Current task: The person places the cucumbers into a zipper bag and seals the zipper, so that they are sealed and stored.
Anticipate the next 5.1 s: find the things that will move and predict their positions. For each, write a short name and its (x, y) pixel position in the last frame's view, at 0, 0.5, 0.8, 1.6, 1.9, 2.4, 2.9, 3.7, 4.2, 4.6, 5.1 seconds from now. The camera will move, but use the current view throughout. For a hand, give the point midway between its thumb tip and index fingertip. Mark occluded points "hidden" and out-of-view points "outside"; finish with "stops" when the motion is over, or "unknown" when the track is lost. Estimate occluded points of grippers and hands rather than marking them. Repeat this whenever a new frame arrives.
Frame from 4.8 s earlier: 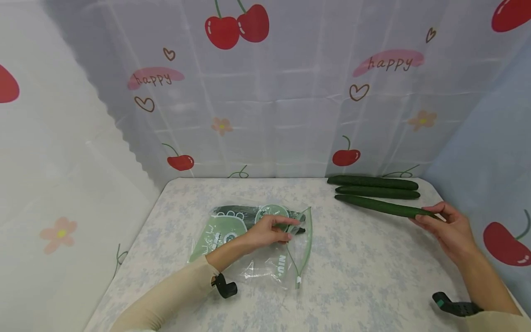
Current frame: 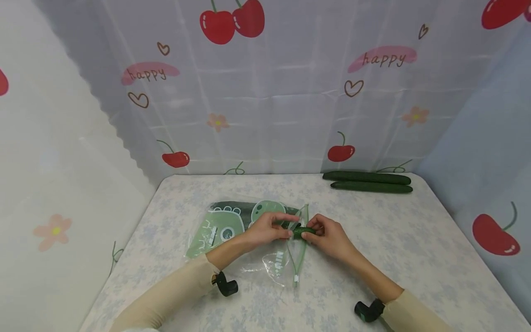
green cucumber: (270, 231) (267, 231) (262, 231) (257, 229) (254, 228) (252, 228) hidden hidden hidden hidden hidden
right hand: (308, 232) (309, 233) (304, 234) (307, 230) (305, 230) (306, 231) (331, 221) (388, 184) (410, 183) (411, 186) (412, 188)

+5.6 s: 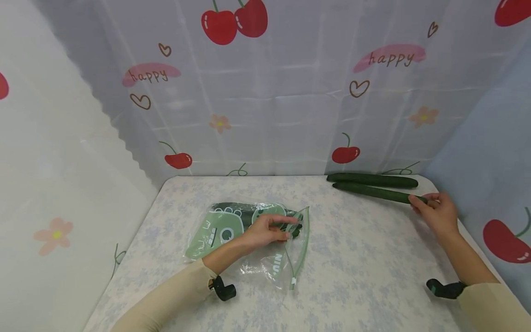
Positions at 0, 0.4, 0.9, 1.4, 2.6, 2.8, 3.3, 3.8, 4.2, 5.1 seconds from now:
green cucumber: (379, 193) (379, 199) (378, 205) (375, 202) (361, 230) (356, 238) (340, 247) (316, 246) (309, 247) (288, 244)
right hand: (418, 197) (410, 208) (406, 218) (407, 216) (402, 241) (400, 246) (384, 254) (359, 254) (349, 254) (324, 251)

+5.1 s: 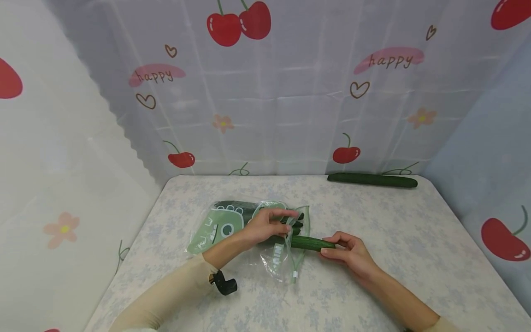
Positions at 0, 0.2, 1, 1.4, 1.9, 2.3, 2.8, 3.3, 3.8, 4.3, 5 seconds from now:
green cucumber: (290, 241) (281, 240) (272, 240) (274, 238) (272, 237) (266, 238) (258, 238) hidden hidden hidden hidden
right hand: (325, 248) (317, 247) (306, 240) (309, 235) (308, 235) (311, 235) (307, 235) (320, 232) (357, 212) (392, 191) (417, 185)

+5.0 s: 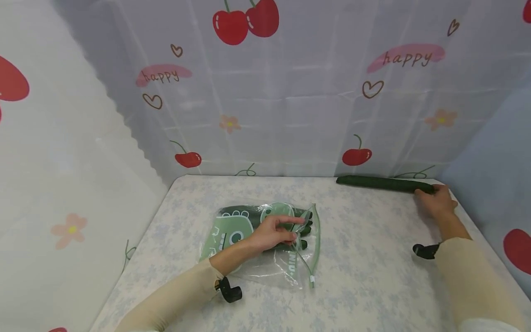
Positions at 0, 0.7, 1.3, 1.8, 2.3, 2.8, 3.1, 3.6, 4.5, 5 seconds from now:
green cucumber: (386, 184) (388, 188) (388, 195) (389, 200) (383, 213) (389, 224) (381, 232) (358, 243) (309, 251) (291, 249)
right hand: (433, 189) (433, 195) (420, 206) (421, 210) (425, 219) (439, 230) (434, 237) (411, 242) (357, 245) (333, 243)

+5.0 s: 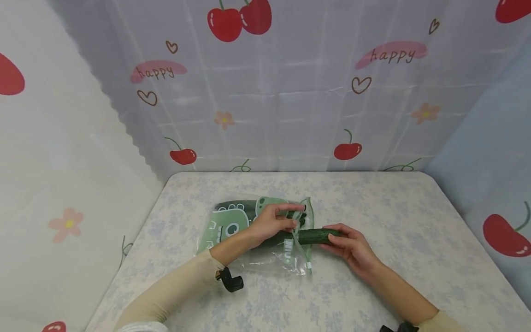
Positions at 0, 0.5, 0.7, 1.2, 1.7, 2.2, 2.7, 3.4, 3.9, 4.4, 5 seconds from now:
green cucumber: (286, 237) (275, 236) (272, 238) (266, 240) (267, 241) (258, 242) (257, 241) hidden hidden hidden hidden
left hand: (303, 216) (302, 214) (302, 216) (302, 218) (298, 218) (298, 219) (300, 219) (318, 228) (317, 226) (302, 248) (293, 277)
right hand: (326, 232) (314, 233) (312, 237) (305, 245) (313, 240) (307, 240) (308, 237) (338, 231) (337, 236) (320, 264) (312, 279)

